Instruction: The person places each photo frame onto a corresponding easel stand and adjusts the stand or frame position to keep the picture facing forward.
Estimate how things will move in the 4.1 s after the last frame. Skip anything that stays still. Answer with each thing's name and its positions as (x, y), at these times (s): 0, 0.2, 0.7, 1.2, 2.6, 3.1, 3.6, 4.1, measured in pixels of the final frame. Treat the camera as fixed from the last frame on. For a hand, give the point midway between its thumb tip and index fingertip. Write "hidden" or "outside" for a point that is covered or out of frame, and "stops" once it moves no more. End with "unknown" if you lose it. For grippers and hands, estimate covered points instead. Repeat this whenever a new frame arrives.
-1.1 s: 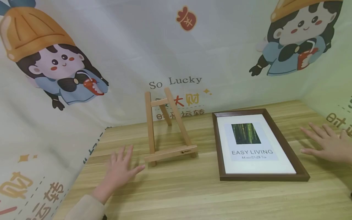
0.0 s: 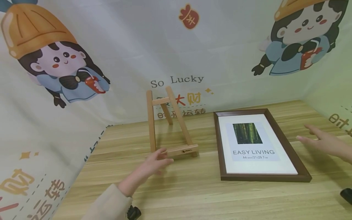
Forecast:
left hand: (166, 151) (169, 151) (178, 153) (184, 154) (203, 155) (208, 156) (211, 158) (214, 159)
right hand: (289, 128) (288, 129) (290, 132) (290, 135) (287, 139) (284, 144) (283, 147) (281, 150)

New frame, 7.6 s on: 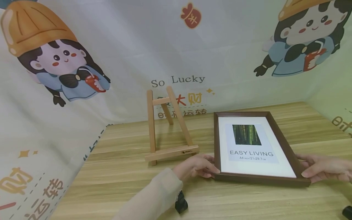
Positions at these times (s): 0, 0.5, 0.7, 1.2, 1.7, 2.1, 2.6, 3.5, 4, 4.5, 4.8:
brown wooden photo frame: (251, 144) (252, 140) (252, 139) (252, 133) (251, 128) (250, 123) (249, 118) (245, 108) (242, 103) (235, 100) (230, 98)
left hand: (210, 161) (211, 160) (211, 160) (210, 158) (209, 156) (208, 154) (207, 151) (203, 145) (200, 142) (195, 140) (190, 139)

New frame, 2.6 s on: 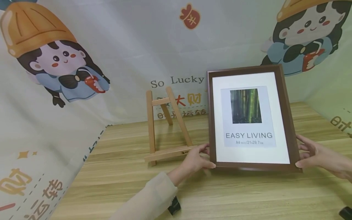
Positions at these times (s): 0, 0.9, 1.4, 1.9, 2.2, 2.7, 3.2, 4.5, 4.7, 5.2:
brown wooden photo frame: (248, 118) (244, 108) (241, 104) (234, 101) (229, 99) (218, 98) (211, 96) (192, 97) (189, 98) (182, 98)
left hand: (206, 151) (202, 145) (199, 142) (194, 141) (190, 139) (182, 139) (176, 138) (160, 139) (158, 139) (152, 139)
right hand: (284, 145) (280, 137) (275, 132) (269, 129) (263, 127) (252, 125) (245, 123) (227, 121) (224, 121) (217, 121)

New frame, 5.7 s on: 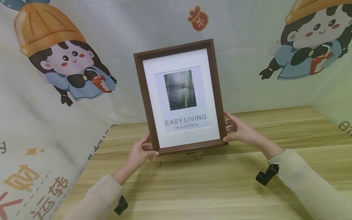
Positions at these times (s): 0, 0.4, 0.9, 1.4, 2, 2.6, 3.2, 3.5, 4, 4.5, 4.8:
brown wooden photo frame: (182, 100) (178, 99) (173, 100) (170, 102) (169, 104) stops
left hand: (152, 140) (148, 140) (144, 140) (142, 141) stops
right hand: (216, 123) (212, 123) (207, 123) (204, 125) (202, 125) (202, 126) stops

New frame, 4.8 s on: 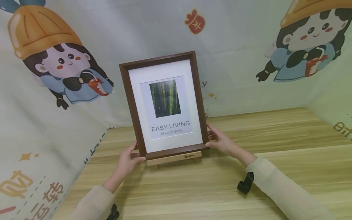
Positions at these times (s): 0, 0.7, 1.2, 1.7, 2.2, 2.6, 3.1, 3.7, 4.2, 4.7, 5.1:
brown wooden photo frame: (167, 108) (166, 108) (166, 107) (166, 108) (169, 107) (171, 106) (176, 105) (181, 104) (185, 103) (188, 102) (190, 102)
small light wooden easel: (174, 158) (174, 158) (174, 158) (175, 158) (177, 158) (179, 157) (182, 156) (186, 154) (190, 154) (192, 153) (194, 152)
left hand: (139, 146) (142, 148) (143, 148) (144, 148) (146, 147) (149, 147) (152, 145) (156, 143) (159, 142) (162, 141) (163, 141)
right hand: (200, 131) (198, 136) (198, 137) (197, 137) (199, 137) (202, 136) (205, 136) (209, 135) (212, 135) (215, 134) (217, 134)

